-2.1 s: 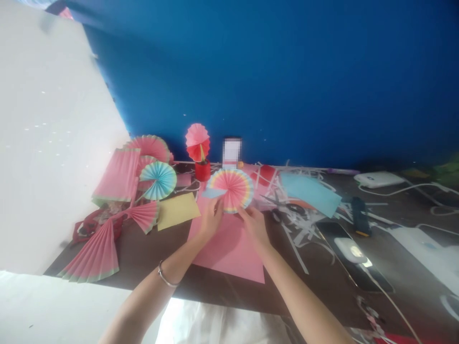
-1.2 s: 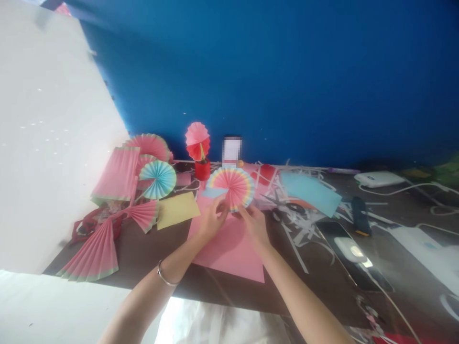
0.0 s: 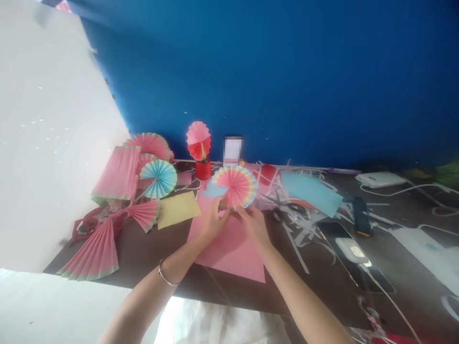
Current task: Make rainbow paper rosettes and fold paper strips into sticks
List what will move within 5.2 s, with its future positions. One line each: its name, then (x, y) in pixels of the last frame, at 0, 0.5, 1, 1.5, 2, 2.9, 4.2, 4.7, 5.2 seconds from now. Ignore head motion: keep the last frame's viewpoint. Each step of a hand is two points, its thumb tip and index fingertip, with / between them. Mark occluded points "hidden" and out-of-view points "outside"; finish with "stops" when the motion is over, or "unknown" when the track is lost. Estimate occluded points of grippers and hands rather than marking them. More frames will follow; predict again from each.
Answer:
pink rosette with rainbow rim: (234, 186) (235, 184) (234, 186) (233, 192) (230, 210) (222, 197) (210, 191) (204, 196) (203, 196)
yellow paper sheet: (179, 208) (179, 208) (179, 208) (179, 208) (179, 208) (179, 208) (179, 208) (179, 208) (168, 217)
left hand: (231, 206)/(227, 197) (224, 200)/(225, 196) (226, 203)/(223, 197) (218, 194)/(215, 191) unknown
right hand: (238, 205)/(234, 204) (240, 203)/(238, 203) (249, 201)/(245, 200) (255, 200)/(251, 204) (247, 202)/(244, 201) (237, 207)/(245, 198) unknown

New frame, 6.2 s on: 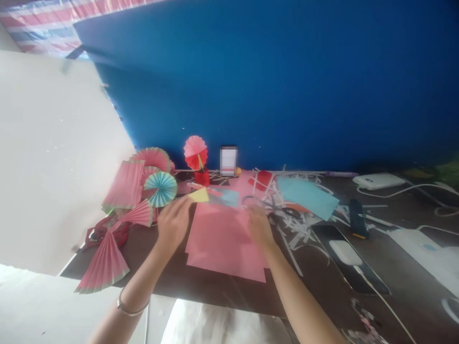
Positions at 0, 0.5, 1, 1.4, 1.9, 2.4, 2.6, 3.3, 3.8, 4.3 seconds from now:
pink rosette with rainbow rim: (214, 203) (223, 203) (223, 202) (204, 202) (198, 201) (189, 206) stops
yellow paper sheet: (199, 196) (220, 228) (215, 227) (220, 226) (221, 225) (225, 214) stops
left hand: (183, 210)/(192, 199) (215, 218)/(218, 205) (209, 214)/(214, 215) (181, 203)/(188, 204) (202, 217)/(203, 216) (218, 225)/(224, 227) (218, 228)/(225, 228) (215, 224)/(215, 226) (216, 223)/(210, 226) (213, 215)/(208, 219)
right hand: (251, 215)/(241, 208) (234, 228)/(226, 230) (233, 230)/(225, 233) (239, 232)/(235, 236) (242, 232)/(240, 237) (238, 226)/(236, 230) (236, 226)/(234, 232) (233, 225)/(235, 230) (235, 221)/(241, 229) (238, 218)/(241, 220)

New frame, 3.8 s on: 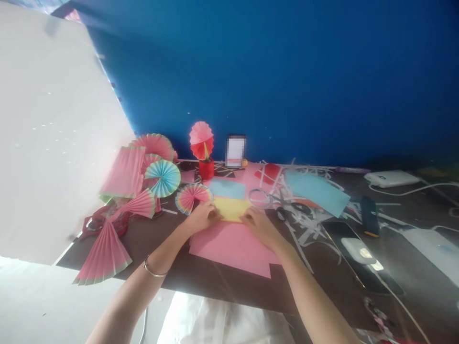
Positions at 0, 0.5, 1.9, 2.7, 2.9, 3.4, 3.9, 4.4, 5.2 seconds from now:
yellow paper sheet: (232, 208) (232, 209) (234, 203) (236, 205) (237, 205) (240, 206) (247, 198) stops
left hand: (222, 216)/(216, 219) (219, 207)/(214, 212) (217, 200)/(216, 198) (219, 202)/(215, 199) (219, 203)/(210, 206) (223, 209)/(223, 206) (226, 207)/(227, 203) stops
right hand: (244, 215)/(249, 223) (246, 212)/(249, 214) (254, 204)/(252, 204) (257, 203)/(255, 208) (257, 203)/(255, 207) (259, 201)/(259, 204) (230, 211)/(229, 204) (232, 211)/(230, 211) (238, 207)/(246, 221)

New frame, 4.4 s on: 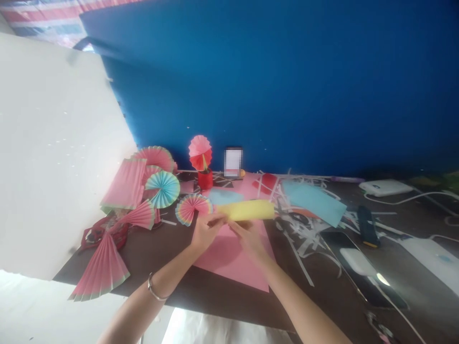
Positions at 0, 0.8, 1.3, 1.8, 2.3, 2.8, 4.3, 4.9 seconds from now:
yellow paper sheet: (246, 210) (244, 210) (243, 210) (240, 210) (234, 207) (234, 208) (232, 220) (231, 222)
left hand: (226, 219)/(228, 216) (225, 218)/(226, 216) (225, 218)/(225, 216) (222, 216)/(221, 214) (218, 213)/(215, 211) (219, 214)/(217, 211) (220, 221)/(221, 217) (220, 220)/(221, 214)
right hand: (230, 222)/(228, 222) (236, 218)/(244, 232) (241, 216)/(248, 231) (250, 214)/(256, 229) (253, 213)/(251, 218) (255, 213)/(252, 215) (250, 214)/(248, 213) (245, 218)/(243, 215)

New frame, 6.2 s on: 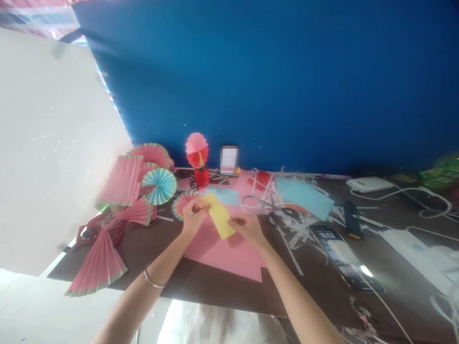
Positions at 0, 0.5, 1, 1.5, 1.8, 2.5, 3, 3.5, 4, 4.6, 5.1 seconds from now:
yellow paper sheet: (219, 216) (218, 211) (224, 219) (229, 219) (229, 219) (234, 215) (235, 212) (232, 213) (229, 212) (225, 212) (224, 211)
left hand: (208, 205)/(202, 205) (211, 206)/(210, 203) (220, 216)/(218, 204) (227, 229)/(224, 204) (227, 234)/(224, 202) (226, 244)/(226, 207) (227, 226)/(226, 221) (215, 211)/(212, 206) (214, 211)/(211, 201) (210, 210)/(211, 210) (209, 206)/(210, 204)
right hand: (228, 220)/(227, 220) (226, 219)/(225, 220) (229, 217)/(225, 219) (232, 214)/(233, 222) (233, 214)/(231, 220) (238, 211)/(235, 214) (240, 209)/(238, 212) (241, 210)/(242, 207) (242, 210)/(240, 207) (242, 214)/(238, 210) (242, 219)/(239, 222)

